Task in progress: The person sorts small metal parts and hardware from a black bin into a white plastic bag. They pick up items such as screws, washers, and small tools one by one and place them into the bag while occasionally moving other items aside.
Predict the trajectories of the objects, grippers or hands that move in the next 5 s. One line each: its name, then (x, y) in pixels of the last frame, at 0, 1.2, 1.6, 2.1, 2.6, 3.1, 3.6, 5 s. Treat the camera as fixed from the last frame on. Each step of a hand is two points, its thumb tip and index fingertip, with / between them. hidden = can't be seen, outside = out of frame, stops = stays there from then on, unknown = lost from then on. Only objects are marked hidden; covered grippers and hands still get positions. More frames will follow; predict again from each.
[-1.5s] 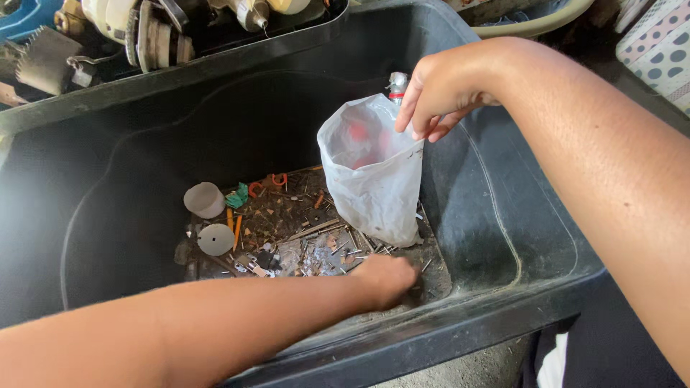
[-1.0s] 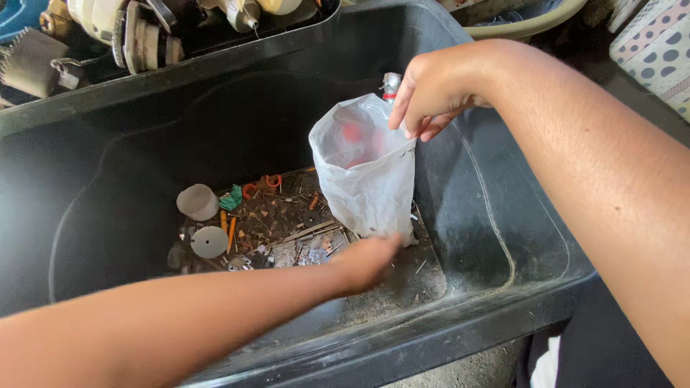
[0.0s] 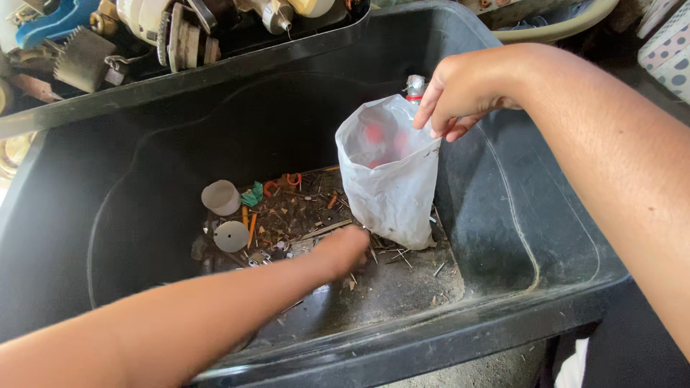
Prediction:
white plastic bag: (389, 175) (395, 181) (393, 178) (392, 175) (389, 175) (390, 171) (388, 172) (371, 188)
left hand: (357, 255)/(358, 251) (371, 67)/(372, 101) (383, 254)/(377, 258) (323, 282)/(321, 271) (332, 255)/(330, 244) (348, 257)/(342, 249) (365, 264)/(368, 239) (320, 144)/(328, 136)
right hand: (433, 134)/(418, 129) (437, 136)/(418, 131) (437, 138)/(419, 133) (433, 136)/(419, 131) (435, 132)/(420, 127) (450, 108)/(436, 105) (451, 113)/(434, 107) (410, 120)/(385, 111)

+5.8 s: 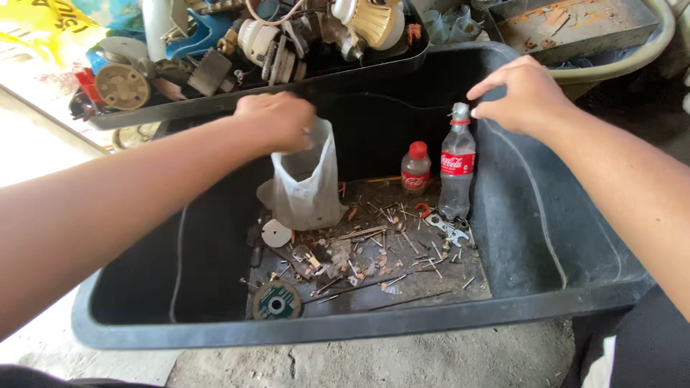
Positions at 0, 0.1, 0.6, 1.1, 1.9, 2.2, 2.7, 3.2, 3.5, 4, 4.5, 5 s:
white plastic bag: (305, 181) (314, 157) stops
bunch of screws and nails: hidden hidden hidden hidden (393, 188) (345, 139) hidden hidden hidden hidden hidden hidden
left hand: (306, 149)/(303, 133) (344, 156)/(343, 150) (379, 208)/(390, 195) (379, 216)/(388, 199) (393, 185)/(392, 187) (343, 127)/(340, 139) (345, 155)/(345, 153) (381, 222)/(378, 214) (385, 212)/(387, 204) (381, 212)/(380, 203) (383, 224)/(375, 207) (391, 205)/(384, 202)
right hand: (474, 114)/(468, 93) (479, 108)/(474, 89) (461, 157)/(447, 147) (447, 157)/(443, 151) (452, 158)/(446, 152) (439, 172)/(437, 164) (445, 167)/(444, 158) (442, 166)/(439, 161) (439, 166)/(437, 162) (436, 164)/(436, 155) stops

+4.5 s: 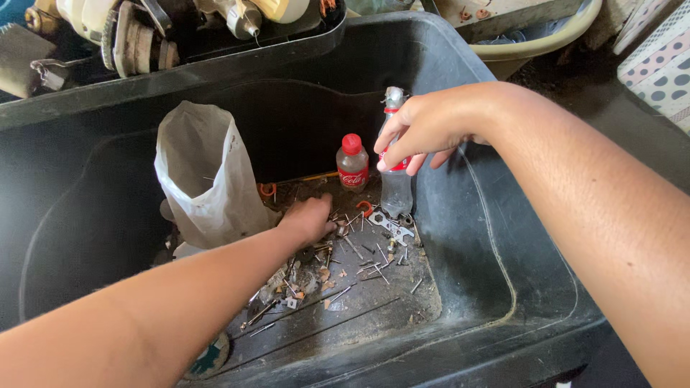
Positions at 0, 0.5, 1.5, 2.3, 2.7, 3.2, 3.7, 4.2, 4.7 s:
left hand: (332, 228)/(322, 208) (338, 208)/(332, 204) (310, 228)/(317, 223) (344, 226)/(354, 212) (349, 230)/(350, 216) (372, 229)/(362, 213) (362, 203)/(358, 202) (224, 150)/(212, 150) (355, 217)/(351, 210)

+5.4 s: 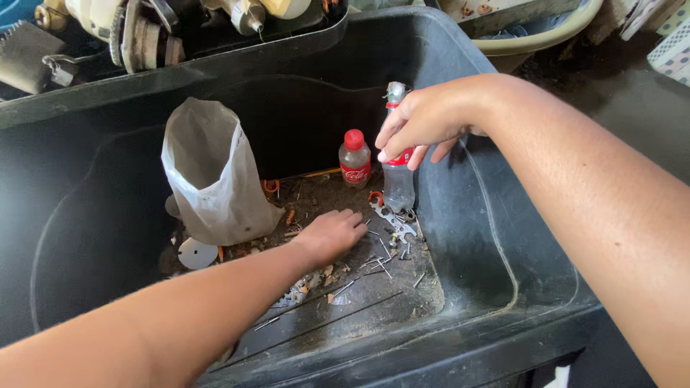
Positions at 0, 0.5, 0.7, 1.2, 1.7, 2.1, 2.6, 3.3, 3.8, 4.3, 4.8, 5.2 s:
left hand: (345, 242)/(358, 231) (331, 173)/(334, 167) (271, 127)/(273, 133) (214, 128)/(206, 121) (357, 214)/(356, 213) (366, 228)/(363, 215) (377, 249)/(383, 240) (374, 268)/(380, 253) (348, 178)/(351, 181) (211, 133)/(194, 138) (328, 227)/(321, 234) (329, 248)/(322, 243)

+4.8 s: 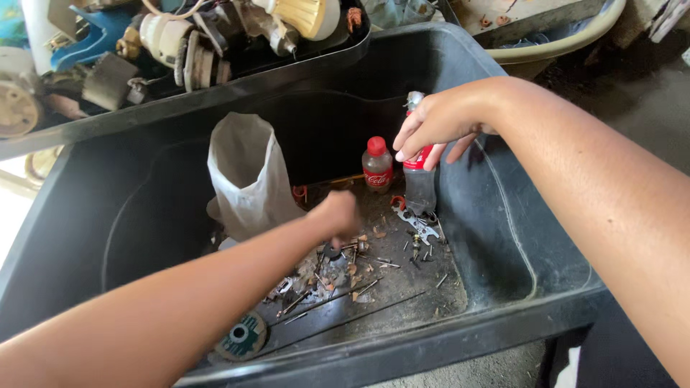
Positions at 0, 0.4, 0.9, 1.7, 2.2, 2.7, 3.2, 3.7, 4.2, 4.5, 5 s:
small dark grey washer disc: (332, 251) hidden hidden hidden hidden (323, 193) (337, 161) (397, 142) (415, 135) (409, 147) (409, 145)
bunch of brass-coloured bolts: hidden hidden hidden hidden hidden (344, 163) (321, 110) hidden hidden hidden hidden
left hand: (348, 229)/(341, 236) (348, 250)/(341, 245) (335, 255)/(343, 234) (347, 252)/(344, 242) (348, 264)/(343, 253) (339, 166)/(343, 168) (325, 117)/(328, 120) (260, 137)/(245, 129) (378, 249)/(379, 243) (386, 263)/(384, 255) (417, 269)/(424, 242)
right hand: (396, 159)/(398, 151) (394, 161)/(395, 151) (393, 162)/(394, 153) (394, 162)/(396, 153) (393, 163)/(396, 150) (399, 160)/(402, 149) (346, 157)/(351, 171) (409, 132)/(411, 137) (423, 132)/(429, 133) (415, 144)/(422, 145) (415, 145)/(423, 148)

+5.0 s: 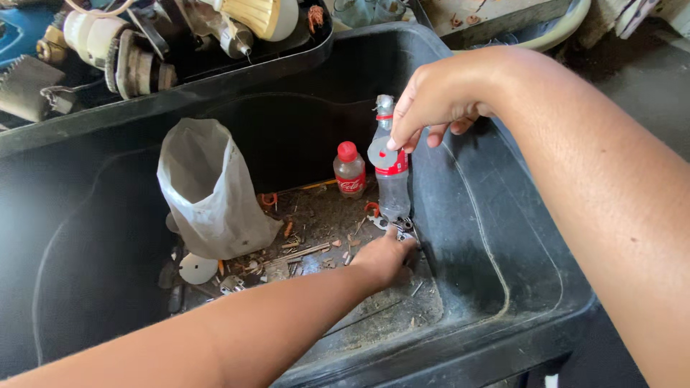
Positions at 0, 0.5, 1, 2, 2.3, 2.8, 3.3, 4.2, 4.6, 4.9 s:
white plastic bag: (211, 191) (211, 191) (224, 217) (361, 235) (393, 251) (373, 216) (371, 237) stops
small dark grey washer disc: (383, 153) (392, 139) (392, 196) hidden hidden hidden hidden hidden hidden hidden
left hand: (403, 274)/(409, 246) (362, 229)/(362, 230) (223, 154)/(217, 161) (365, 129)/(369, 118) (417, 207)/(436, 191) (194, 270)/(203, 263) (243, 303)/(264, 268) (217, 285)/(242, 269) (231, 279)/(245, 274) (231, 206)/(251, 207)
right hand: (391, 150)/(401, 152) (402, 135)/(408, 139) (401, 185)/(404, 187) (374, 84)/(366, 97) (432, 157)/(439, 153) (410, 167)/(402, 165) (308, 193)/(300, 188) (321, 181)/(321, 177) (320, 184)/(317, 181) (297, 178)/(300, 177)

